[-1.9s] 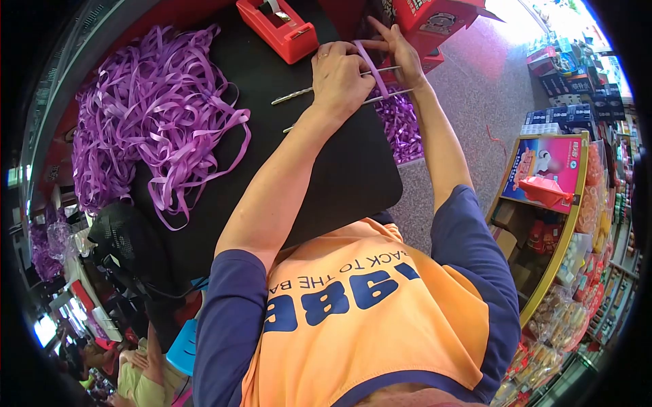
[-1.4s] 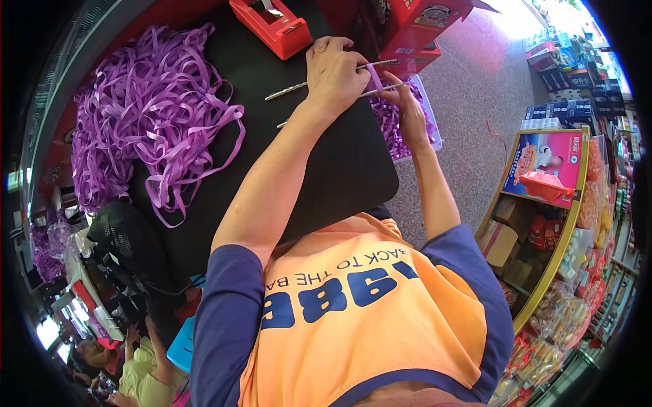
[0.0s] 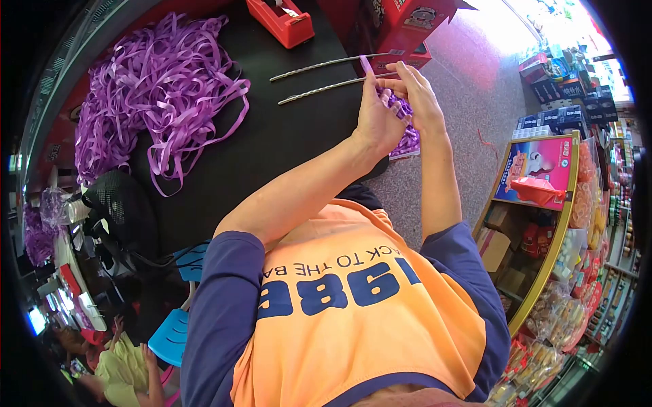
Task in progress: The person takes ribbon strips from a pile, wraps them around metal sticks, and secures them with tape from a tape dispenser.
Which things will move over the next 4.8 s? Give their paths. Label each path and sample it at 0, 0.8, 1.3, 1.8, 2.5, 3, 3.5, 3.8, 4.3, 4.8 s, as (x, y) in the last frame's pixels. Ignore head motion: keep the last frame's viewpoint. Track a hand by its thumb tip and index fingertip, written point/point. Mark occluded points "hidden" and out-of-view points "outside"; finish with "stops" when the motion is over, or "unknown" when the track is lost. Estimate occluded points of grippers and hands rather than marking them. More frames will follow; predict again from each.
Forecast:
piece of clear tape: hidden hidden (281, 5) (295, 8) (310, 29) (383, 76) (398, 92) (403, 94) (395, 78) (372, 70)
left hand: (366, 74)/(392, 77) (363, 77)/(382, 84) (364, 77)/(392, 82) (364, 75)/(380, 83) (366, 72)/(393, 74) (391, 85)/(381, 76) (399, 91)/(386, 76) (399, 94)/(382, 77) (400, 93)/(376, 78) (401, 96)/(373, 78)
right hand: (401, 63)/(389, 66) outside (282, 4)/(290, 10) (295, 6)/(303, 12) (308, 30)/(317, 35) (395, 76)/(390, 74) (404, 96)/(397, 87) (413, 97)/(407, 93) (403, 72)/(399, 74) (367, 67)/(374, 68)

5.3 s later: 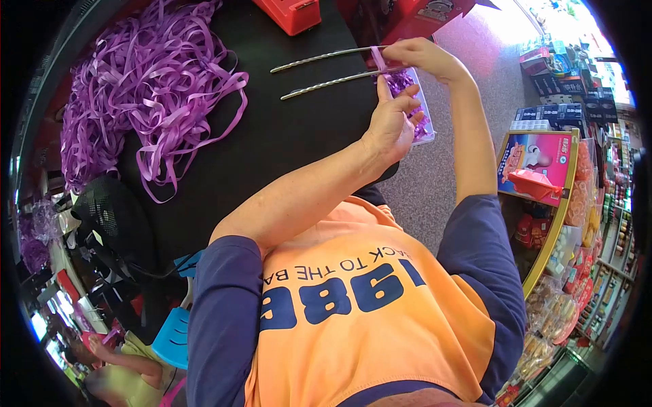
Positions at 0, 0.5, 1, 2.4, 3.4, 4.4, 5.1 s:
left hand: (419, 103)/(384, 72) (413, 100)/(381, 77) (412, 100)/(384, 76) (414, 100)/(392, 70) (412, 97)/(394, 72) (411, 96)/(395, 73) (469, 131)/(483, 131)
right hand: (388, 54)/(386, 59) (384, 63)/(367, 56) (384, 62)/(361, 56) (389, 53)/(379, 56) (380, 59)/(371, 58) (382, 55)/(369, 58) (387, 54)/(379, 70)

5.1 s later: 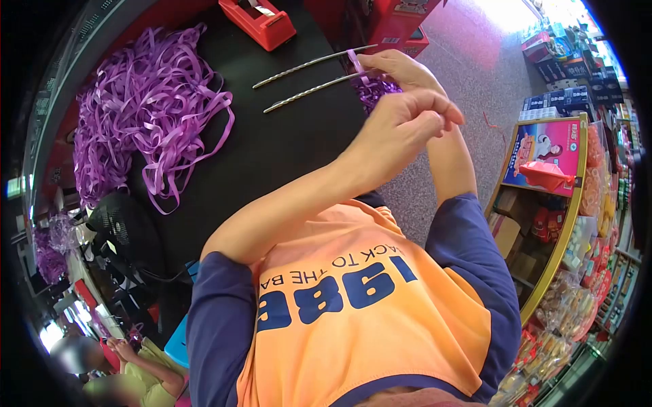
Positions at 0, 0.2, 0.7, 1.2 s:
left hand: (437, 123)/(455, 121) (455, 319)/(420, 287) (315, 240)/(290, 244) (307, 177)/(302, 160)
right hand: (362, 55)/(358, 73) (356, 62)/(352, 71) (353, 37)/(350, 32) (351, 56)/(349, 56)

